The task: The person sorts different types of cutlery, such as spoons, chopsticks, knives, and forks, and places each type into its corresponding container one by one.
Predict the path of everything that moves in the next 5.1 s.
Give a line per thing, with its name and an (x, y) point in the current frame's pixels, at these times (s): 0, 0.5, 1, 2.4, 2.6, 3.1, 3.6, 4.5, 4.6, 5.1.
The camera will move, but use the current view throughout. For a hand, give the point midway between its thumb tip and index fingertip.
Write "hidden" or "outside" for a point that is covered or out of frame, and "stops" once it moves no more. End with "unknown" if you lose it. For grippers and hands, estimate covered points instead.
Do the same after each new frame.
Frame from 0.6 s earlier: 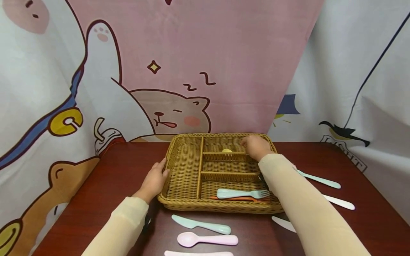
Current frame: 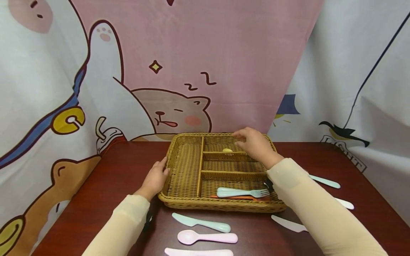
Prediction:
pink plastic spoon: (208, 238) (208, 238) (208, 238) (208, 238) (207, 237) (207, 237) (207, 235) (223, 177) (227, 170) (234, 149)
right hand: (238, 141) (229, 156) (220, 185) (223, 237) (223, 240) (223, 243) (224, 240) (243, 181) (246, 174) (251, 154)

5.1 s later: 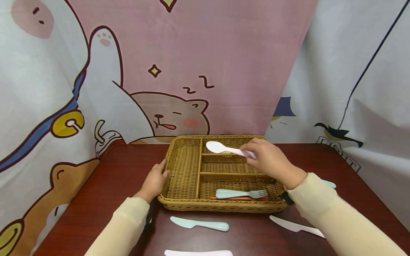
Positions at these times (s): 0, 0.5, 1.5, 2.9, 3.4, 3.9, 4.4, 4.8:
pink plastic spoon: (233, 150) (233, 141) (234, 146) (235, 150) stops
right hand: (248, 155) (248, 145) (250, 148) (254, 142) (266, 140) (284, 148) (300, 157) (312, 166)

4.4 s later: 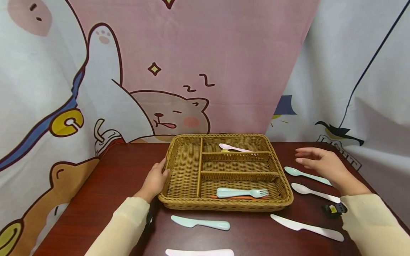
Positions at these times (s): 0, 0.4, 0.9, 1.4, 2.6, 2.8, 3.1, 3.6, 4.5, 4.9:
white plastic spoon: (320, 194) (320, 194) (320, 194) (320, 194) (320, 194) (320, 194) (319, 187) (313, 169) (277, 148) (262, 142)
right hand: (301, 155) (314, 165) (323, 178) (332, 188) (332, 199) (333, 199) (333, 192) (327, 176) (292, 152) (276, 145)

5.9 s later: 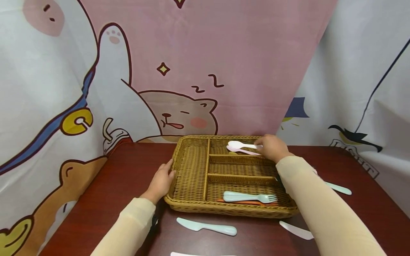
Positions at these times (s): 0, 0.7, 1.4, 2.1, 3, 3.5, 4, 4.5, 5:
white plastic spoon: (246, 146) (241, 149) (235, 153) stops
mint green plastic spoon: (331, 186) (331, 186) (331, 186) (331, 186) (331, 186) (331, 186) (330, 183) (328, 182) (326, 173)
right hand: (261, 147) (255, 150) (258, 147) (289, 142) (322, 162) (334, 177) (337, 186) (334, 187) (333, 181)

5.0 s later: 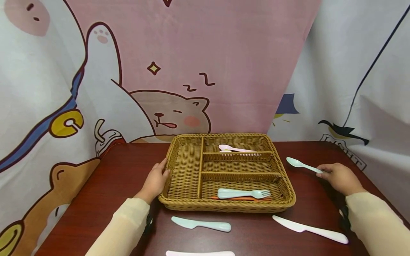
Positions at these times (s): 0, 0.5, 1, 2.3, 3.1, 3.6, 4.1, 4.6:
mint green plastic spoon: (309, 167) (302, 154) (280, 142) (238, 138) (233, 147) stops
right hand: (323, 175) (314, 159) (293, 145) (252, 140) (247, 148) (247, 147) (248, 136) (256, 126)

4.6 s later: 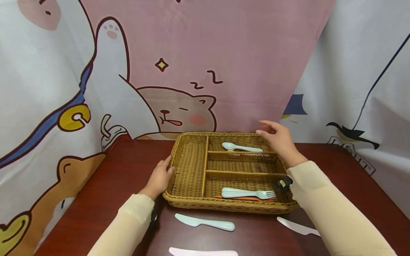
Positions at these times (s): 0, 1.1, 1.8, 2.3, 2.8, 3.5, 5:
pink plastic knife: (203, 252) (203, 252) (203, 252) (203, 252) (203, 252) outside (196, 240)
right hand: (263, 126) (249, 157) (224, 196) (209, 224) (208, 244) outside (208, 237)

